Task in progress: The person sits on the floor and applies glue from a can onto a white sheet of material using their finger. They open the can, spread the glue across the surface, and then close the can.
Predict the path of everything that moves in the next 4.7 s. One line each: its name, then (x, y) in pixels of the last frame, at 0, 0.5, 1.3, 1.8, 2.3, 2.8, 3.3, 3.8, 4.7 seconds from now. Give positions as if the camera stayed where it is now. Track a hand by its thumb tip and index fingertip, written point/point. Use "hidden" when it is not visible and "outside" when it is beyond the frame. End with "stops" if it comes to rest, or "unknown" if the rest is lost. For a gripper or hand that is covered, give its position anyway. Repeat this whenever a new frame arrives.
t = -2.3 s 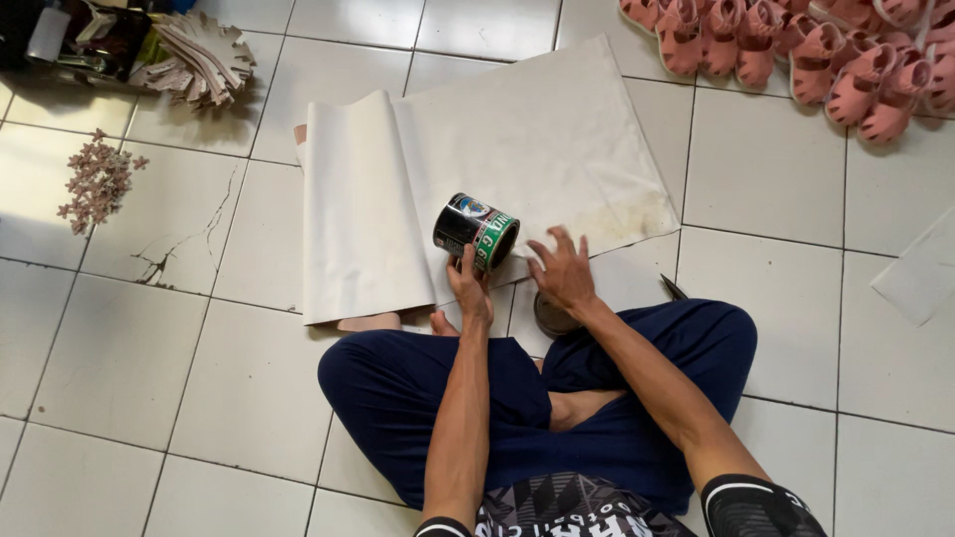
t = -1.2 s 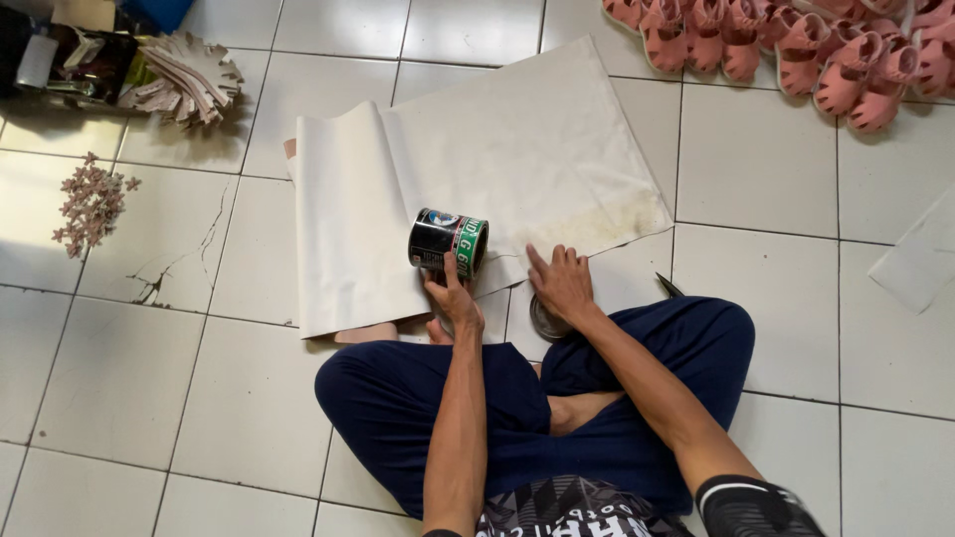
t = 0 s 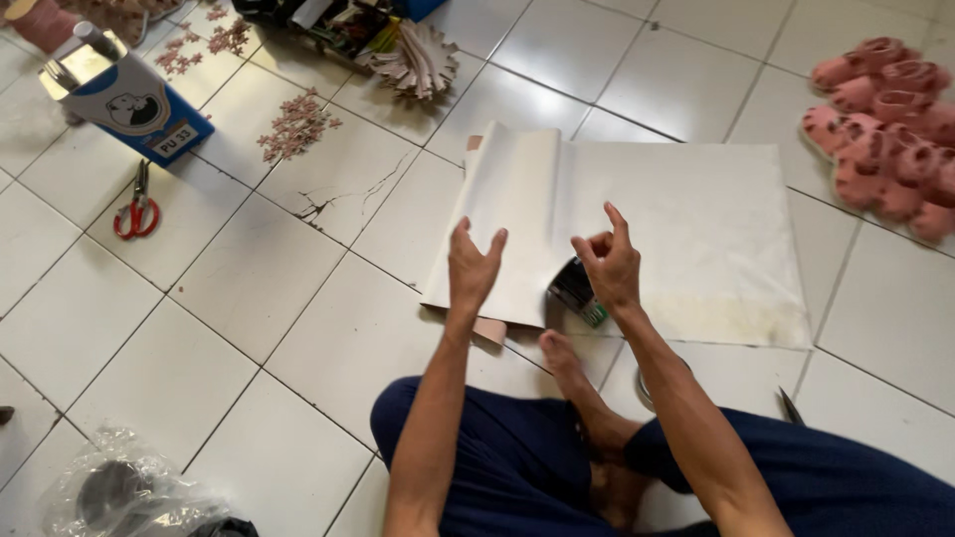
stack of beige cut-out shoe uppers: (412, 61) (412, 61) (440, 119) (409, 149) (423, 251) (537, 262) (829, 325) (872, 291) (868, 277)
left hand: (504, 234)/(465, 221) (441, 99)/(397, 85) (453, 125)/(417, 130) (430, 153)/(423, 156) (441, 263)/(433, 235) (555, 300)/(556, 287) (864, 341)/(823, 311) (862, 319)/(825, 257) (810, 246)/(812, 207)
right hand: (578, 241)/(608, 207) (466, 142)/(498, 94) (462, 143)/(490, 91) (435, 171)/(457, 109) (430, 273)/(456, 208) (547, 282)/(609, 224) (864, 330)/(913, 340) (894, 299)/outside (874, 337)/(954, 336)

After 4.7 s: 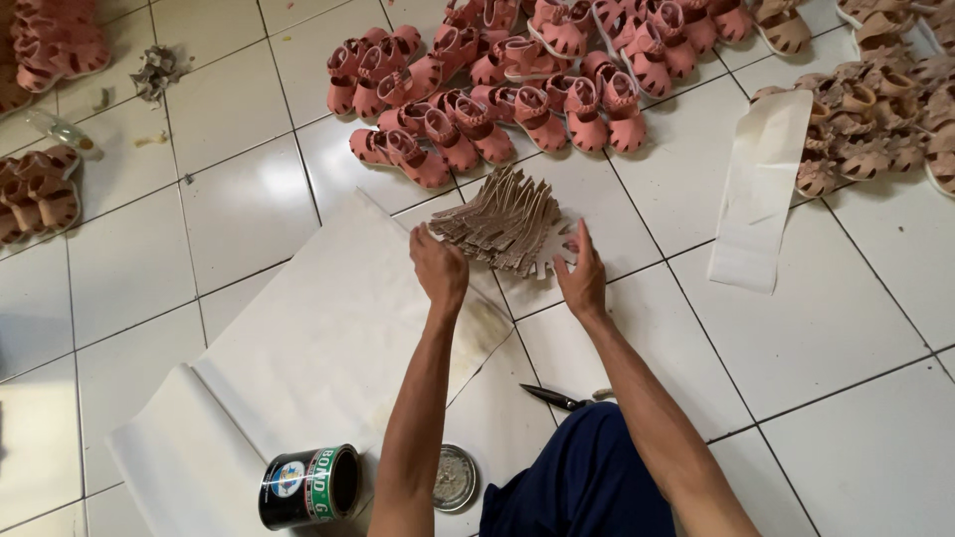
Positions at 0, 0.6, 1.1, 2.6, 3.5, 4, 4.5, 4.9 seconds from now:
black and green glue can: (309, 486) (309, 486) (309, 486) (317, 471) (318, 467) (309, 466) (325, 462) (322, 463)
stack of beige cut-out shoe uppers: (504, 224) (518, 242) (512, 242) (542, 232) stops
left hand: (451, 241)/(419, 216) (480, 207)/(474, 165) (543, 316)/(531, 282) (303, 485)/(281, 493) (312, 460)/(329, 463) (296, 471)/(307, 470) (313, 462)/(319, 467) (312, 461)/(318, 469)
right hand: (553, 255)/(584, 213) (536, 290)/(592, 250) (507, 243)/(524, 161) (435, 465)/(431, 405) (363, 463)/(370, 450) (410, 417)/(391, 405) (409, 439)/(383, 415) (421, 439)/(382, 425)

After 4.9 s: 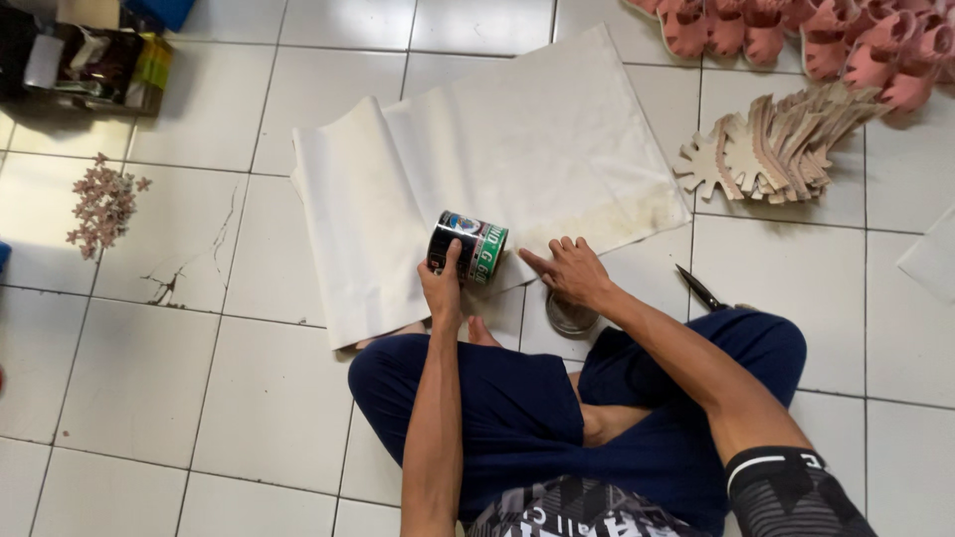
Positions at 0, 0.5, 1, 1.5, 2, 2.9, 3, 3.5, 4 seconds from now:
black and green glue can: (467, 248) (466, 247) (467, 247) (463, 247) (417, 215) (433, 241) (437, 246) stops
left hand: (456, 243)/(442, 256) (450, 242)/(441, 253) (455, 243)/(441, 254) (445, 241)/(438, 250) (387, 221)/(390, 224) (408, 242)/(408, 250) (410, 247)/(411, 254) (420, 250)/(418, 261) (412, 254)/(412, 259)
right hand: (543, 276)/(517, 247) (522, 258)/(505, 234) (536, 294)/(518, 271) (526, 280)/(515, 253) (522, 276)/(512, 250) (511, 264)/(495, 241) (510, 269)/(494, 246) (517, 284)/(497, 261) (517, 274)/(504, 253)

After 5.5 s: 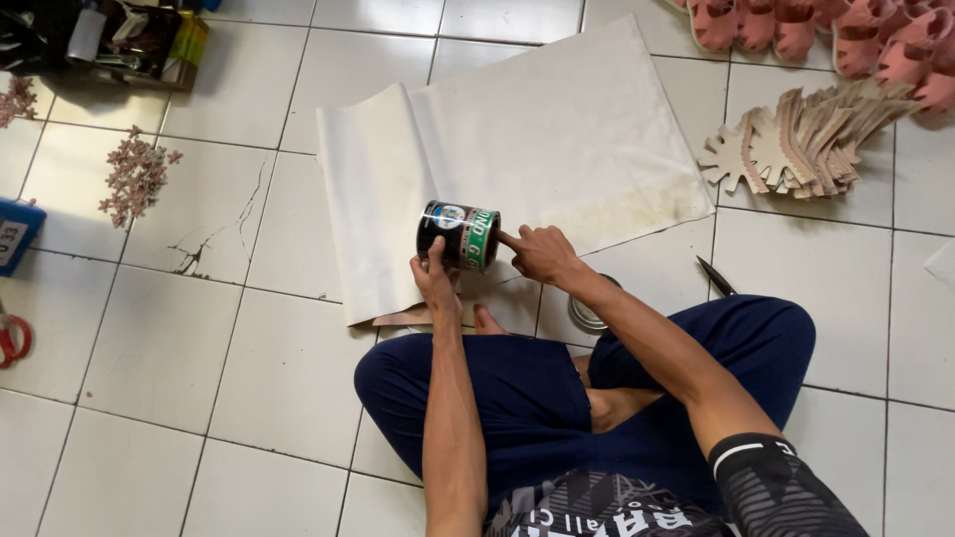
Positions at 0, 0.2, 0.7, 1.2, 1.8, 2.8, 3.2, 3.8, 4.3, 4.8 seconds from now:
right hand: (516, 259)/(492, 227) (518, 270)/(504, 251) (519, 256)/(504, 236) (516, 255)/(497, 227) (523, 282)/(507, 254) (492, 256)/(490, 228) (503, 258)/(487, 254) (514, 264)/(500, 235) (519, 284)/(503, 270) (510, 271)/(482, 255)

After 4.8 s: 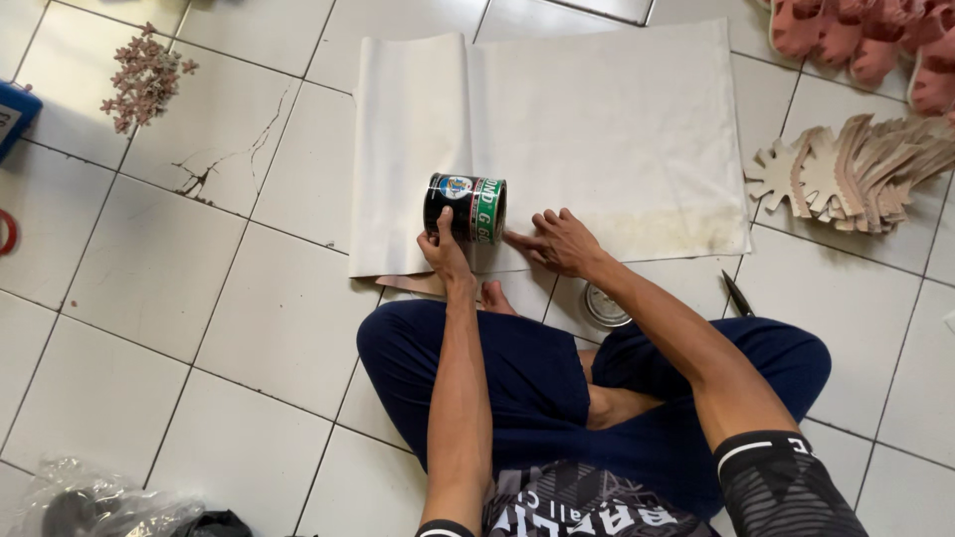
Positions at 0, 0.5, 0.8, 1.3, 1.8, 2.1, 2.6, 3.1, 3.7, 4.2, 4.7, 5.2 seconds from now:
left hand: (445, 209)/(439, 220) (445, 208)/(439, 219) (445, 206)/(439, 218) (442, 206)/(435, 215) (437, 209)/(431, 217) (436, 209)/(430, 216) (430, 211)/(427, 214) (436, 212)/(431, 217) (424, 215)/(423, 224) stops
right hand: (526, 252)/(500, 230) (527, 275)/(512, 246) (518, 274)/(505, 243) (543, 273)/(549, 245) (643, 262)/(661, 239) (662, 259)/(690, 235) (619, 247)/(653, 216) (507, 247)/(491, 219) (511, 250)/(499, 214) (515, 250)/(503, 219) (511, 252)/(494, 227) (508, 275)/(519, 266)

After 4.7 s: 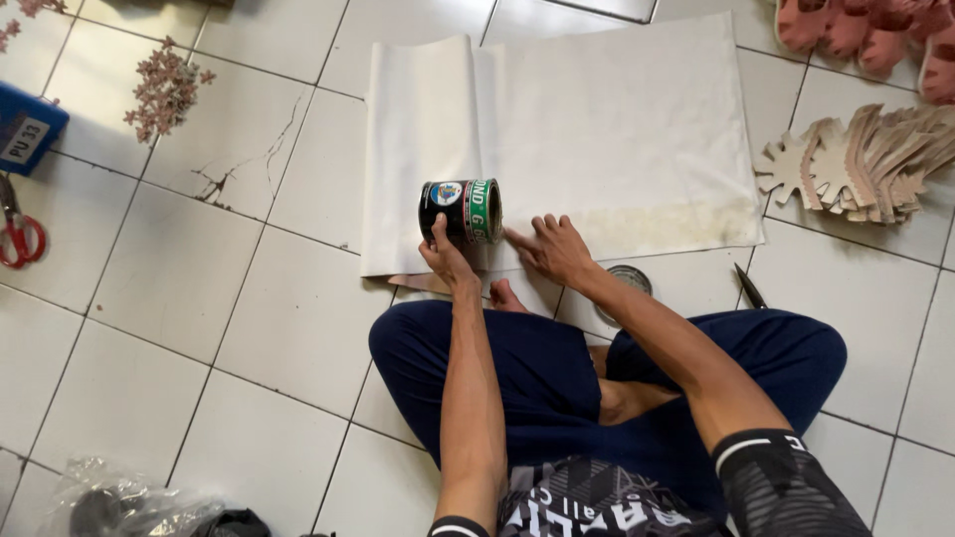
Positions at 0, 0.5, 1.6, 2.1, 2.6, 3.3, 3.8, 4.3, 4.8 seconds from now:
right hand: (521, 249)/(504, 225) (519, 273)/(530, 264) (509, 268)/(507, 224) (526, 271)/(527, 259) (515, 259)/(506, 229) (519, 254)/(501, 228) (519, 256)/(502, 235) (534, 276)/(517, 255) (515, 266)/(502, 242)

